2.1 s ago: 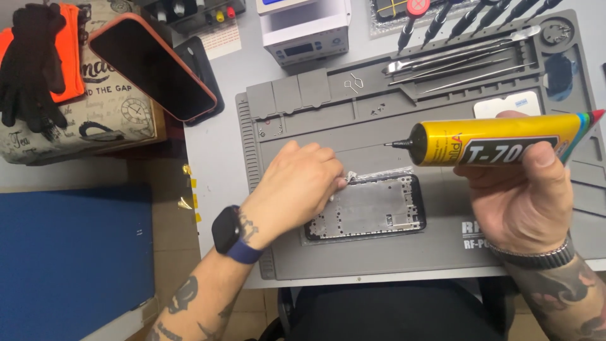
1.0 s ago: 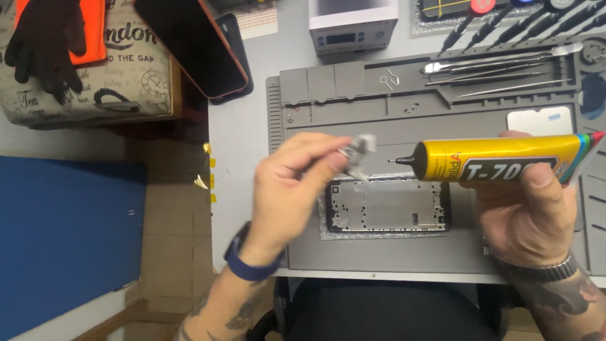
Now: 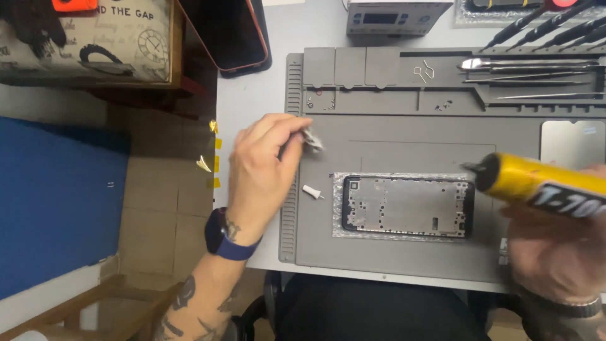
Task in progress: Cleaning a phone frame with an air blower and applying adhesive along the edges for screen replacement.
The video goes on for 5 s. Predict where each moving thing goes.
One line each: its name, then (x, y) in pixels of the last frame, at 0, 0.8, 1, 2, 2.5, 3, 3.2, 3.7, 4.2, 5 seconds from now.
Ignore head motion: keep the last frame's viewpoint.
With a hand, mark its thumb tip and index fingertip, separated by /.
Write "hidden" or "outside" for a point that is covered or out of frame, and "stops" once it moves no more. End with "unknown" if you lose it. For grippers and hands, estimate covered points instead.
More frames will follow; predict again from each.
yellow T-7000 glue tube: (554, 189) (476, 242) (475, 239) (477, 234) (474, 231) (475, 232) (475, 233) (477, 233) (477, 232) (486, 233)
left hand: (300, 138)/(309, 124) (372, 238)/(352, 169) (363, 244)/(355, 159) (363, 241)/(340, 161) stops
right hand: (605, 218)/(578, 183) (457, 261)/(477, 216) (457, 259)/(473, 214) (472, 246)/(479, 206) (465, 242)/(475, 204) (466, 242)/(476, 205) (465, 242)/(475, 206) (467, 239)/(477, 207) (466, 235)/(477, 207) (476, 233)/(488, 211)

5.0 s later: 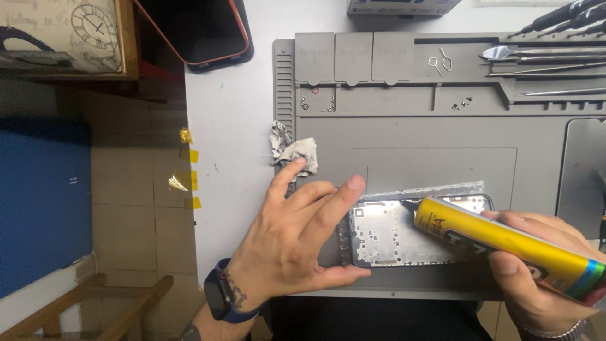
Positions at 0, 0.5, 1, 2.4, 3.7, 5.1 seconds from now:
yellow T-7000 glue tube: (506, 246) (514, 245) (524, 244) (559, 245) (568, 246) (585, 245)
right hand: (495, 246)/(507, 221) (503, 245)/(513, 217) (514, 246)/(527, 217) (562, 250)/(570, 221) (576, 255)/(584, 223) (599, 255)/(592, 226)

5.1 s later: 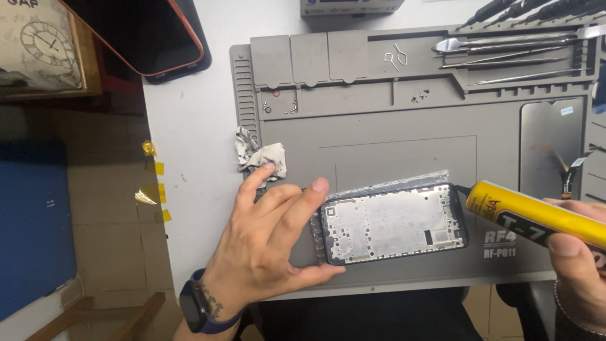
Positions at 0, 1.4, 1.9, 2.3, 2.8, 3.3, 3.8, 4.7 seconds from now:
yellow T-7000 glue tube: (547, 224) (532, 287) (530, 300) (531, 309) (529, 315) (529, 265) (429, 290) (413, 286)
phone frame with metal plate: (394, 224) (393, 228) (393, 229) (394, 230) (394, 230) (397, 222) (378, 228) (363, 235)
left hand: (346, 261)/(318, 186) (351, 268)/(329, 217) (353, 269)/(330, 218) (352, 267)/(330, 220) (351, 264)/(330, 222) (345, 252)/(330, 193) (335, 284)/(314, 186) (288, 282)/(308, 196)
right hand: (559, 232)/(552, 204) (514, 299)/(553, 267) (511, 314)/(549, 282) (515, 323)/(547, 291) (513, 328)/(546, 292) (496, 259)/(506, 240) (420, 310)/(429, 265) (403, 303)/(415, 265)

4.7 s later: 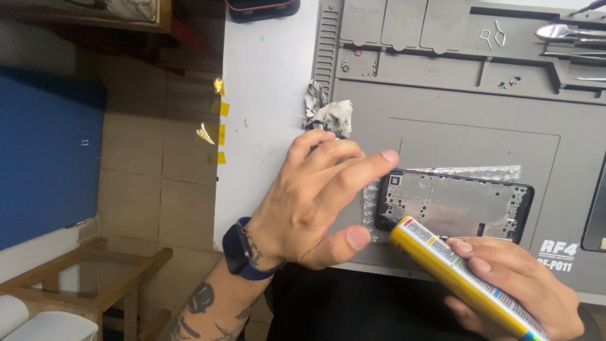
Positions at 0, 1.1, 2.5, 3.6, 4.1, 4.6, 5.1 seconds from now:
yellow T-7000 glue tube: (464, 279) (462, 281) (492, 259) (518, 229) (537, 234) (548, 236) (563, 239)
phone frame with metal plate: (454, 207) (462, 209) (470, 213) (493, 218) (503, 223) (506, 227) (514, 229)
left hand: (364, 238)/(388, 161) (386, 264)/(425, 185) (391, 260)/(425, 184) (402, 256)/(429, 185) (408, 260)/(433, 189) (411, 263)/(430, 190) (433, 283)/(445, 207)
right hand: (448, 295)/(472, 258) (445, 296)/(468, 261) (467, 270)/(475, 232) (490, 234)/(493, 212) (507, 238)/(508, 216) (522, 240)/(514, 219) (536, 245)/(529, 220)

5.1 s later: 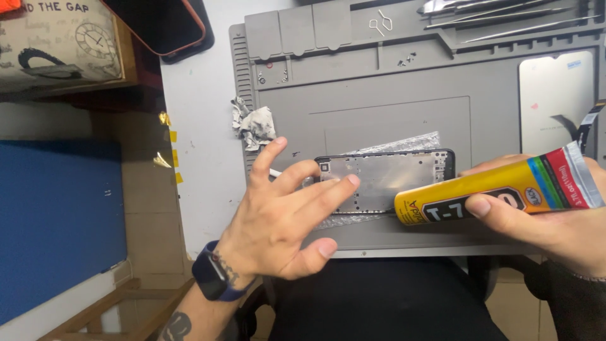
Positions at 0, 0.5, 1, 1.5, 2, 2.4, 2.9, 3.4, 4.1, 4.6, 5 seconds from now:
yellow T-7000 glue tube: (494, 191) (513, 194) (529, 197) (547, 195) (559, 192) (570, 191) (577, 191) (583, 223) (159, 325) (171, 310) (197, 289)
crumpled stained tissue: (254, 124) (254, 124) (254, 124) (254, 124) (254, 124) (254, 124) (254, 124) (254, 124) (254, 124) (248, 129) (222, 146)
left hand: (330, 245)/(352, 179) (369, 239)/(371, 185) (416, 278)/(374, 184) (424, 279)/(372, 185) (424, 280)/(370, 186) (424, 281)/(370, 188) (422, 278)/(370, 189) (322, 311)/(348, 230) outside/(169, 295) (176, 338)/(192, 279) (211, 313)/(217, 265)
right hand: (469, 202)/(466, 180) (484, 203)/(483, 184) (501, 205)/(495, 181) (520, 203)/(516, 177) (533, 203)/(536, 174) (551, 202)/(550, 174) (556, 206)/(561, 176) (534, 313)/(535, 273) (303, 177)/(289, 163) (253, 138)/(255, 121) (230, 162)/(233, 145)

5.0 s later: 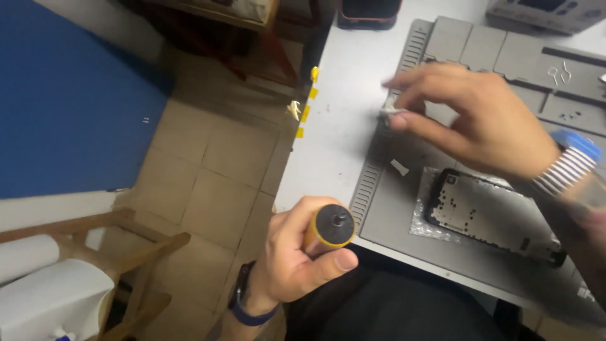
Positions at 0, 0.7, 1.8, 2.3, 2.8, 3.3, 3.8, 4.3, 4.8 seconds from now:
yellow T-7000 glue tube: (327, 232) (338, 221) (490, 332) (530, 313) (556, 301) (538, 284) (537, 284) (536, 286) (536, 289)
crumpled stained tissue: (391, 115) (500, 156) (429, 106) stops
left hand: (352, 257)/(341, 219) (369, 245)/(348, 212) (483, 320)/(505, 301) (388, 220)/(385, 212) (362, 190)/(357, 178) stops
right hand: (395, 132)/(400, 118) (458, 181)/(460, 160) outside/(486, 312) unknown

